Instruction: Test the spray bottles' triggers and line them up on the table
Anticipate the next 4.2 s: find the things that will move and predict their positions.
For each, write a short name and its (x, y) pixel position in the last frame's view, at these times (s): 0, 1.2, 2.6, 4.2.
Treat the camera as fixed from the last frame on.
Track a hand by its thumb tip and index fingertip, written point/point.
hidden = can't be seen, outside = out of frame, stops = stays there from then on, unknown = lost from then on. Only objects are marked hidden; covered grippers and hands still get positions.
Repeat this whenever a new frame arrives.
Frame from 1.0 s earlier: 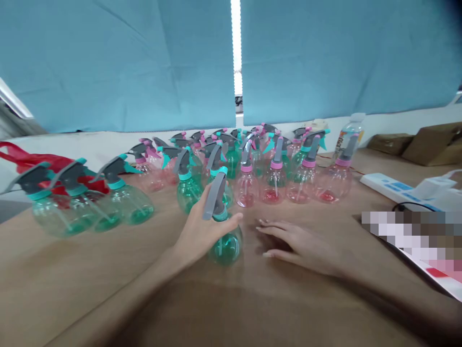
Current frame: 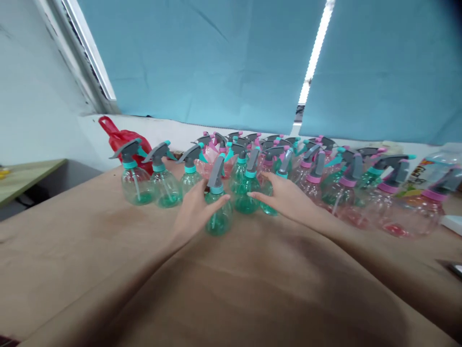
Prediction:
green spray bottle with grey head: (217, 204) (221, 188) (221, 183) (221, 183)
green spray bottle with grey head: (248, 188) (250, 194) (304, 255) hidden
left hand: (229, 194)/(218, 188) (231, 178)/(222, 171) (312, 226)/(320, 217) unknown
right hand: (251, 193)/(258, 175) (243, 194)/(252, 186) (325, 272)/(310, 232) (325, 261)/(311, 233)

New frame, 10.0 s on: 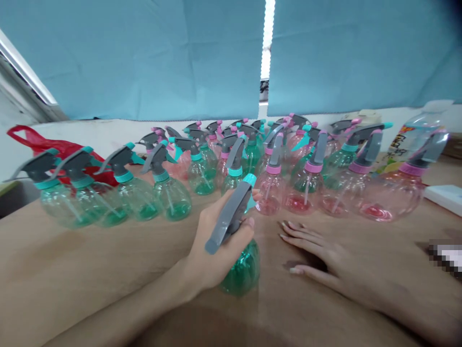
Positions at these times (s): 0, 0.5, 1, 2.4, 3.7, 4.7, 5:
green spray bottle with grey head: (238, 252) (236, 254) (236, 248) (236, 247) (236, 247) (231, 241) (231, 241)
left hand: (249, 220)/(250, 220) (244, 223)/(253, 218) (243, 218)/(252, 207) (244, 218)/(250, 212) (242, 217)/(255, 198) (238, 209)/(245, 189) (238, 208)/(246, 188)

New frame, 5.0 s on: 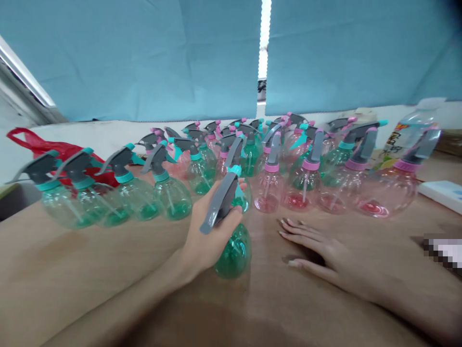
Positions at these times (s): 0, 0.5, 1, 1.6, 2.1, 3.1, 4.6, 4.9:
green spray bottle with grey head: (231, 238) (231, 238) (229, 239) (224, 247) (189, 255) (202, 195) (201, 188) (201, 188)
green spray bottle with grey head: (240, 184) (240, 184) (240, 184) (240, 184) (240, 184) (240, 184) (238, 203) (241, 241)
left hand: (237, 206)/(245, 187) (238, 207)/(244, 187) (238, 208)/(243, 203) (235, 212)/(238, 196) (214, 225)/(210, 194) (173, 231)/(180, 219) (223, 209)/(218, 194) (266, 215)/(249, 179)
right hand: (294, 264)/(282, 233) (294, 264)/(282, 233) (295, 264)/(281, 232) (270, 279)/(261, 236) (180, 277)/(205, 229) (194, 201)/(213, 182) (231, 214)/(242, 187) (227, 267)/(246, 218)

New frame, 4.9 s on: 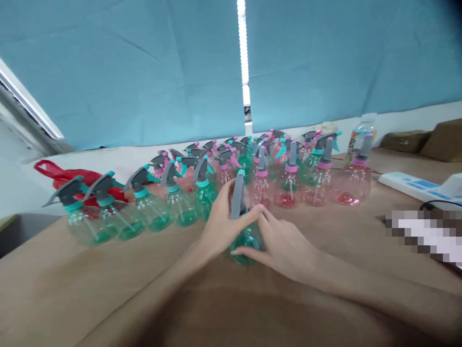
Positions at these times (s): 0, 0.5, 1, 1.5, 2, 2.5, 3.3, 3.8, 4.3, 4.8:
left hand: (260, 205)/(246, 181) (256, 205)/(259, 193) (252, 211)/(256, 212) (252, 209)/(254, 207) (257, 210)/(257, 206) (257, 207)/(259, 203) (258, 207)/(262, 197) (255, 211)/(258, 208) (253, 211)/(253, 208) (256, 209)/(257, 200)
right hand: (236, 252)/(247, 215) (267, 270)/(261, 228) (290, 264)/(278, 232) (291, 263)/(274, 243) (293, 262)/(278, 237) stops

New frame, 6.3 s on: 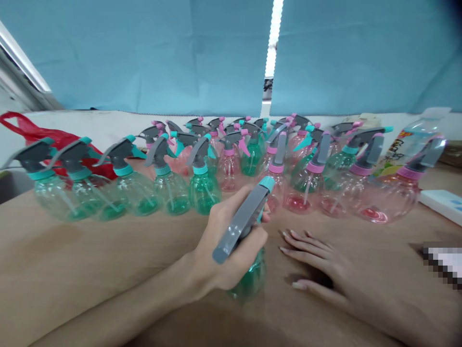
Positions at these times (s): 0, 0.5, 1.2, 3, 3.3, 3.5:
left hand: (260, 227)/(267, 220) (263, 218)/(266, 206) (264, 218)/(268, 209) (261, 221)/(268, 219) unknown

